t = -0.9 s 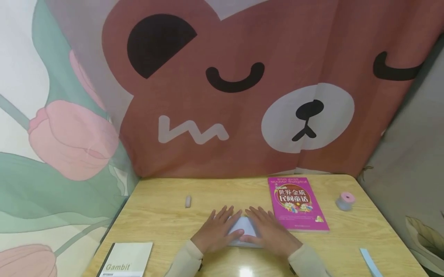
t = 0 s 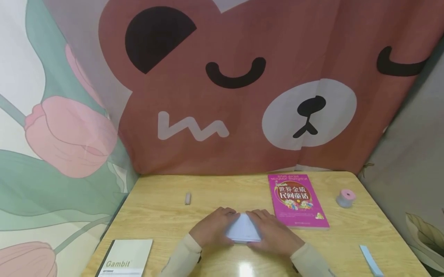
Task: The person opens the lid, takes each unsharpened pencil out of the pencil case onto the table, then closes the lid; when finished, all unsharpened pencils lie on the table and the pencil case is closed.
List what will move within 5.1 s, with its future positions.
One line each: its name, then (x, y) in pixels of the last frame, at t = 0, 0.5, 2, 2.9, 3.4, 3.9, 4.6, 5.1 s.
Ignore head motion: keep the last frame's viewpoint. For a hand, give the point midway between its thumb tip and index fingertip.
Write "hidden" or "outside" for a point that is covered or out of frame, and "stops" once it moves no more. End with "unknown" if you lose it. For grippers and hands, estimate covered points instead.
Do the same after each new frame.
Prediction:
light blue pencil case: (241, 229) (241, 228) (240, 228) (239, 221) (239, 218) stops
left hand: (238, 230) (236, 232) (237, 217) (223, 222) (224, 221) stops
right hand: (249, 229) (249, 229) (248, 218) (248, 203) (252, 202) (250, 226) (252, 226) (261, 223)

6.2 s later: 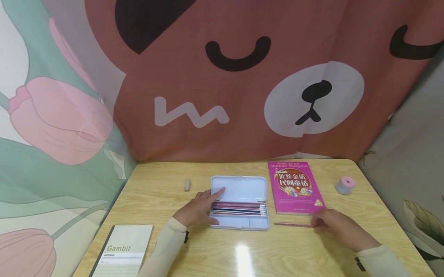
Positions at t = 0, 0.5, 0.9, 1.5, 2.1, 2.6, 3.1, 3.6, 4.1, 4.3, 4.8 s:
red striped pencil: hidden hidden hidden (238, 208) (250, 213) (298, 226) (304, 232) stops

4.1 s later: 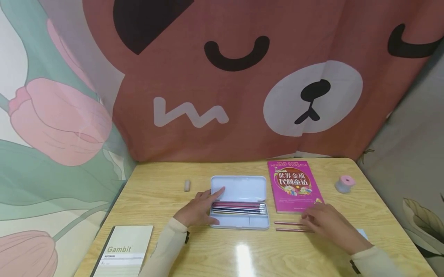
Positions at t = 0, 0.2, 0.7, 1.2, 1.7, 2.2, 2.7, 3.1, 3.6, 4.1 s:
blue striped pencil: hidden hidden hidden (239, 209) (239, 207) (276, 209) (305, 237) (307, 237) stops
right hand: (303, 223) (285, 219) (256, 217) (254, 217) (254, 216) (295, 216) (326, 241) (327, 243) (326, 240) (317, 233)

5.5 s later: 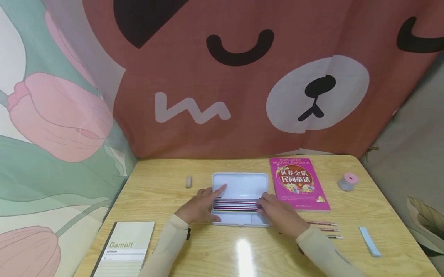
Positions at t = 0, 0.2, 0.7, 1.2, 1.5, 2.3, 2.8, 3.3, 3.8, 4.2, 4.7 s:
blue striped pencil: hidden hidden (240, 209) (240, 212) (249, 207) (309, 240) stops
right hand: (258, 210) (258, 210) (258, 209) (257, 211) (268, 211) (331, 244) (331, 245) (299, 226) (266, 212) stops

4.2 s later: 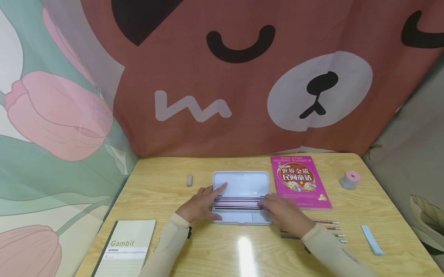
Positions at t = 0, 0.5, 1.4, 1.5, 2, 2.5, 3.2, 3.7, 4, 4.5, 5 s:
red striped pencil: hidden (241, 208) (307, 238) (311, 242) (317, 247) stops
red striped pencil: hidden hidden (241, 201) (241, 201) (241, 201) (241, 201) (241, 201) (241, 201) (242, 203) (241, 205) (267, 220)
right hand: (262, 210) (263, 211) (333, 243) (337, 247) (343, 253) (339, 250) (283, 220) (262, 206) (263, 207) (266, 205) unknown

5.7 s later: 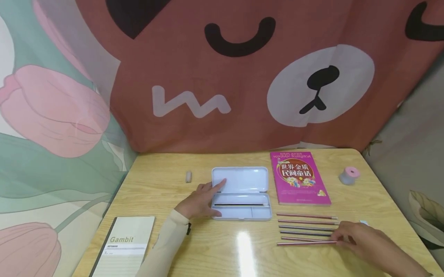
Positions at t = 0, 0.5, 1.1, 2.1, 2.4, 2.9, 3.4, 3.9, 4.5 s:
blue striped pencil: (241, 205) (241, 205) (241, 205) (241, 205) (241, 205) (241, 205) (241, 206) (269, 197) (304, 209)
right hand: (336, 245) (343, 253) (344, 254) (280, 212) (265, 207) (260, 207) (260, 206) (289, 201) (322, 213)

